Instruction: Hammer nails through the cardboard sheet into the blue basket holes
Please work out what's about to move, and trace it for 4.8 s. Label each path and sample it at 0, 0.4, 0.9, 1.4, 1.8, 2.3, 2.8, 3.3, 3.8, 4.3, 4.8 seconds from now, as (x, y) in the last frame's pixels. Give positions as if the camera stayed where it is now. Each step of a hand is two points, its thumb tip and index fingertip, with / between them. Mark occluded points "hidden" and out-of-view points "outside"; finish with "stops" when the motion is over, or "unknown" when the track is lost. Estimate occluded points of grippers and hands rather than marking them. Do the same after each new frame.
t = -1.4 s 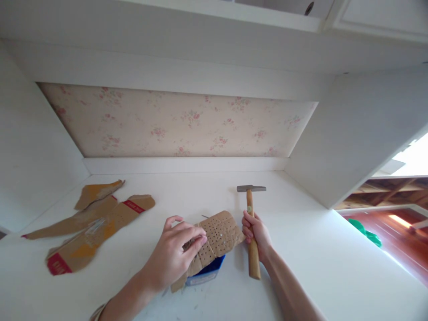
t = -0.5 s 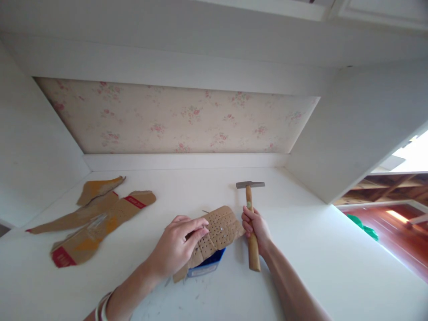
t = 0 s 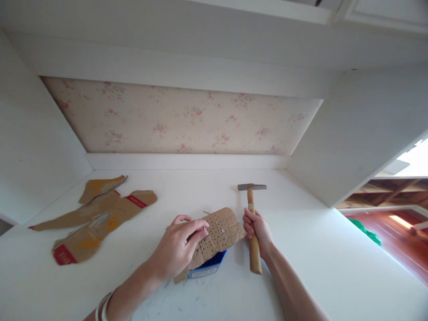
wooden-handled hammer: (252, 219) (252, 219) (252, 220) (252, 220) (252, 219) (252, 220) (248, 231) (255, 230) (257, 232) (270, 242) (270, 236)
perforated cardboard sheet: (212, 238) (212, 238) (212, 238) (212, 238) (212, 238) (212, 238) (211, 238) (218, 233) (222, 233) (231, 233) (231, 224)
left hand: (206, 232)/(210, 228) (206, 233)/(211, 230) (208, 233)/(212, 229) (208, 233)/(213, 231) (208, 234)/(215, 229) (208, 235)/(217, 231) (209, 234)/(217, 230) (217, 231)/(224, 226) (222, 227)/(229, 223) (231, 226)/(239, 223) (230, 223)/(236, 219)
right hand: (244, 206)/(250, 216) (244, 206)/(250, 216) (244, 207)/(250, 216) (244, 207)/(250, 216) (244, 206)/(250, 216) (243, 206)/(249, 216) (235, 218)/(238, 223) (242, 218)/(245, 221) (246, 216)/(250, 220) (260, 222)/(262, 228) (262, 217)/(266, 224)

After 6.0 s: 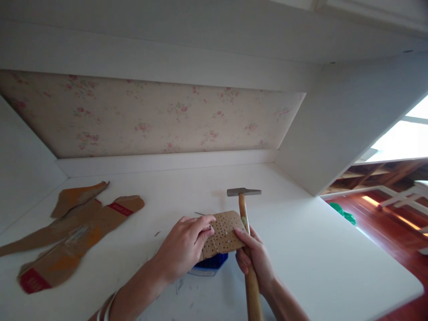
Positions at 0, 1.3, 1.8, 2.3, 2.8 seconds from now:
left hand: (212, 231)/(217, 222) (206, 217)/(206, 216) (211, 223)/(214, 226) stops

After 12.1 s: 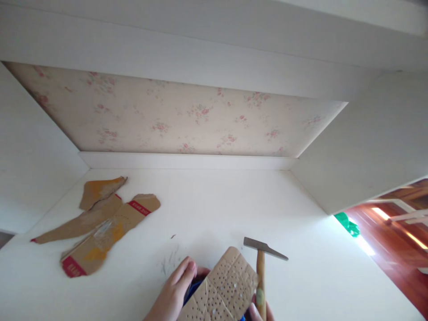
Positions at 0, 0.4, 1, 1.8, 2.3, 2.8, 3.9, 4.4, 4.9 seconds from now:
wooden-handled hammer: hidden (250, 283) (258, 281) stops
perforated cardboard sheet: (218, 292) (207, 284) (202, 272) stops
blue plastic basket: (213, 301) (208, 296) (206, 284) stops
small metal nail: hidden hidden (148, 264) (159, 250) (162, 254) (167, 258) hidden hidden hidden
left hand: (196, 260)/(207, 273) (188, 250)/(197, 258) (151, 249)/(153, 255) (163, 238)/(165, 245) (163, 239)/(166, 245) (166, 246)/(163, 242) (197, 253)/(200, 251) stops

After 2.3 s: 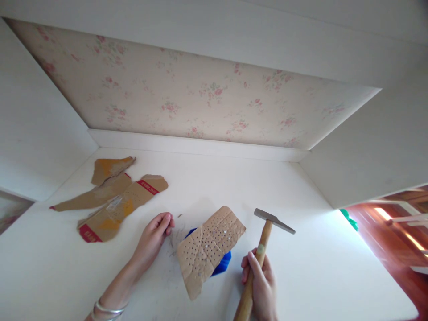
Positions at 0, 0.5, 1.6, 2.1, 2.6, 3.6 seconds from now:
left hand: (172, 216)/(174, 222) (175, 222)/(172, 219) (206, 230)/(209, 229) (206, 229)/(208, 228) (206, 229)/(208, 226) (214, 226)/(218, 224)

